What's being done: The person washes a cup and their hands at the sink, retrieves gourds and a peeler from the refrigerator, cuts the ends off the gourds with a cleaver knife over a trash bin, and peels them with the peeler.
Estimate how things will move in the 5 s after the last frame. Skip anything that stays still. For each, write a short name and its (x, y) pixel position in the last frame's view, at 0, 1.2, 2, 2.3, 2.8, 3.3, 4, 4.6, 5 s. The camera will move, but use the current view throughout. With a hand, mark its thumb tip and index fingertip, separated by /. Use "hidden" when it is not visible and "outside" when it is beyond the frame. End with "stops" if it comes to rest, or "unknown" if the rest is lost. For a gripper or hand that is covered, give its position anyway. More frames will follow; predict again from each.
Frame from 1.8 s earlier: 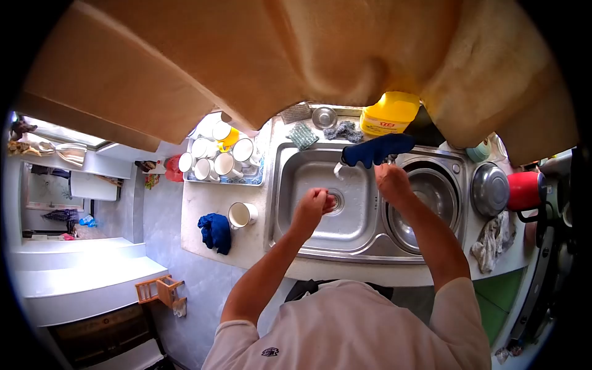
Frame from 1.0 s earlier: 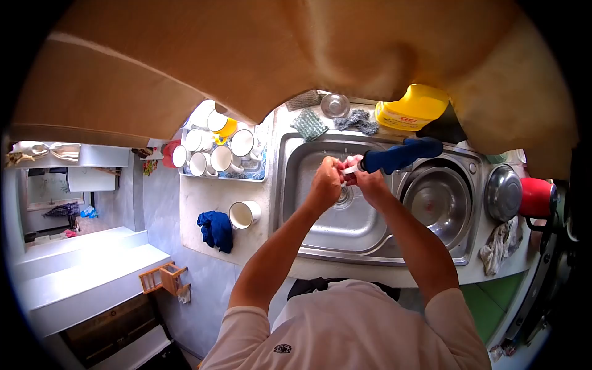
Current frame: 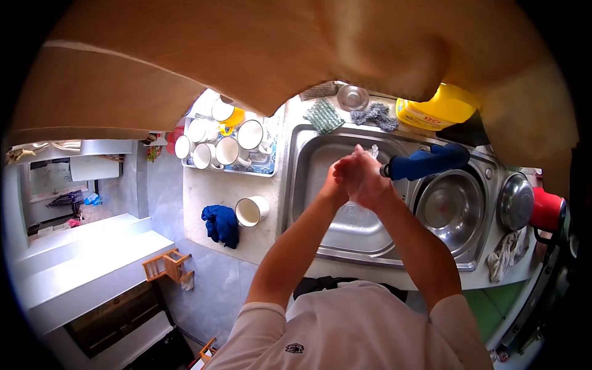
white ceramic mug: (252, 210) (252, 210) (252, 210) (252, 210) (252, 210) (260, 205) (351, 166) (356, 170) (351, 168)
left hand: (350, 154)/(361, 156) (368, 160)/(376, 163) (335, 192)/(337, 192) (307, 227)/(307, 230) (250, 237)/(239, 229) (257, 225)/(254, 231) (357, 172)/(351, 154) (356, 174)/(344, 158) (347, 162)/(345, 166)
right hand: (364, 145)/(348, 163) (371, 151)/(353, 154) (358, 175)/(362, 178) (347, 153)/(349, 166) (360, 168)/(355, 171) (368, 200)/(363, 198) (359, 170)/(356, 170) (363, 174)/(360, 172) (356, 181)/(357, 182)

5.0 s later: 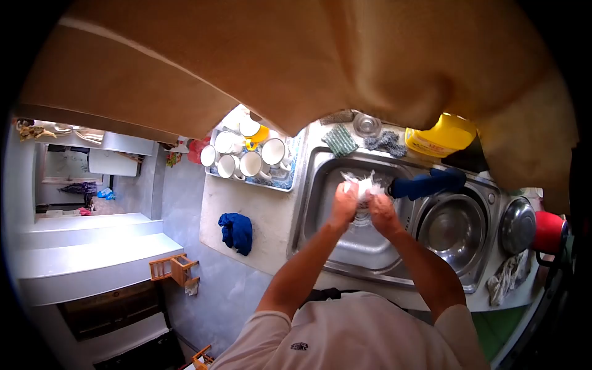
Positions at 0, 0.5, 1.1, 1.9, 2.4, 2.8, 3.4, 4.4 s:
white ceramic mug: (362, 189) (362, 192) (363, 194) (363, 201) (350, 234) (346, 247) (320, 276) (278, 216)
tan curtain: (310, 60) (310, 60) (310, 60) (310, 60) (310, 60) (310, 60) (254, 58) (116, 206)
left hand: (358, 183)/(356, 187) (363, 192)/(350, 181) (357, 187)/(357, 193) (356, 188)/(355, 192) (340, 218)/(337, 227) (330, 234)/(326, 243) (309, 261)/(308, 272) (284, 229)/(289, 236)
right hand: (365, 201)/(366, 201) (369, 185)/(364, 186) (370, 189)/(368, 194) (367, 195)/(367, 201) (384, 227)/(383, 224) (492, 212)/(510, 202) unknown

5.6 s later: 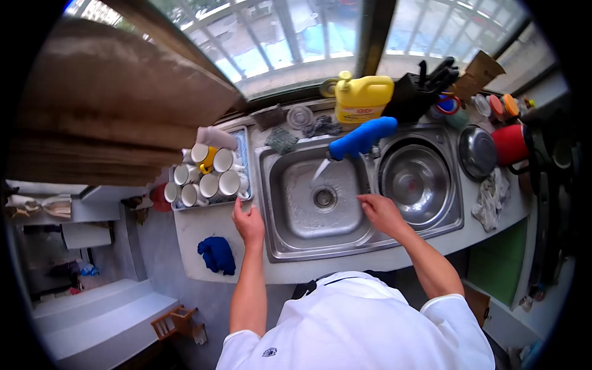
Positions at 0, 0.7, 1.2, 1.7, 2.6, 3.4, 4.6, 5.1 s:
left hand: (252, 206)/(240, 199) (332, 240)/(334, 238) (330, 254)/(331, 251) (351, 231)/(353, 220) (428, 267)/(431, 252) (487, 274)/(493, 265) (496, 321)/(498, 313) (484, 342)/(489, 335)
right hand: (365, 205)/(361, 199) (359, 171)/(359, 169) (378, 164)/(375, 162) (387, 209)/(383, 201) (472, 296)/(473, 291) unknown

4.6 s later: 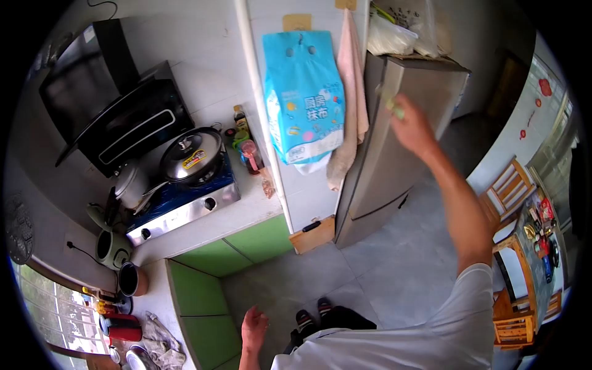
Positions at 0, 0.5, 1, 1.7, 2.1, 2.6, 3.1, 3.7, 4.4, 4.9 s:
green vegetable peeler: (392, 105) (370, 164) (410, 180) (485, 225) (486, 213) (433, 146) (407, 108) (413, 113) (426, 124) (420, 122)
upper refrigerator door: (416, 139) (413, 123) (429, 122) (486, 159) (478, 158) (466, 146) stops
short green gourd: hidden hidden hidden (392, 118) (392, 118) hidden hidden (394, 122) (401, 132) (398, 131)
left hand: (263, 317)/(257, 307) (311, 300)/(301, 290) (337, 289)/(330, 279) (389, 204)/(386, 193) (400, 141)/(396, 131) (385, 111)/(384, 113) (382, 115)/(382, 116) (381, 116)/(381, 117) (400, 133)/(398, 132) (398, 133)/(397, 131)
right hand: (392, 113)/(391, 102) (368, 166)/(367, 161) (401, 193)/(399, 187) (479, 233)/(475, 230) (485, 224)/(484, 220) (414, 166)/(413, 164) (391, 125)/(393, 118) (394, 132)/(399, 131) (407, 145)/(404, 147) (403, 139)/(401, 140)

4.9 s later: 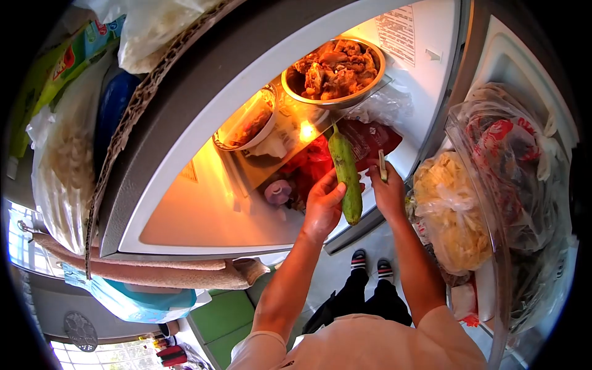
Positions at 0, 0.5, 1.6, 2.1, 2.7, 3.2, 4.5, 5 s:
green vegetable peeler: (383, 167) (334, 135) (370, 159) (401, 237) (391, 324) (470, 348) (304, 275) outside
upper refrigerator door: (504, 190) (504, 190) (504, 190) (504, 190) (504, 190) (515, 223) (308, 318) outside
short green gourd: (345, 176) (327, 179) (334, 174) (354, 226) (328, 311) (281, 355) outside outside
long green gourd: hidden hidden (356, 146) (373, 206) (347, 302) (299, 354) outside outside
left hand: (344, 183)/(349, 166) (334, 166)/(334, 167) (328, 142)/(342, 142) (351, 205)/(352, 192) (330, 296)/(339, 272) (282, 349)/(296, 326) outside outside
right hand: (372, 167)/(371, 165) (333, 139)/(338, 133) (361, 169)/(370, 167) (384, 242)/(379, 239) (372, 337)/(371, 323) (466, 348)/(470, 336) (305, 287)/(280, 282) outside

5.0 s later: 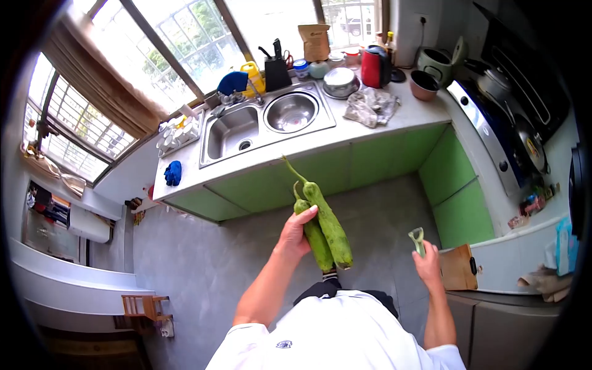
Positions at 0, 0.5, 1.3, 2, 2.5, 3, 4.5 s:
green vegetable peeler: (418, 240) (346, 139) (344, 126) (344, 126) (344, 126) (344, 126) hidden
short green gourd: (314, 235) (245, 189) (244, 128) (246, 123) (248, 116) (284, 126) outside
long green gourd: (328, 225) (257, 181) (256, 124) (256, 119) (259, 113) (295, 133) outside
black-handled cleaver: (278, 48) (278, 48) (278, 48) (277, 46) (275, 17) (374, 65) hidden
left hand: (315, 207)/(322, 205) (246, 173)/(246, 169) (253, 119)/(249, 120) (250, 112)/(251, 115) (254, 104)/(255, 106) (300, 121)/(304, 117) outside
right hand: (415, 254)/(423, 241) (344, 145)/(350, 136) (304, 82)/(307, 78) (272, 48)/(282, 46) (277, 5)/(280, 4) (367, 108)/(390, 97) unknown

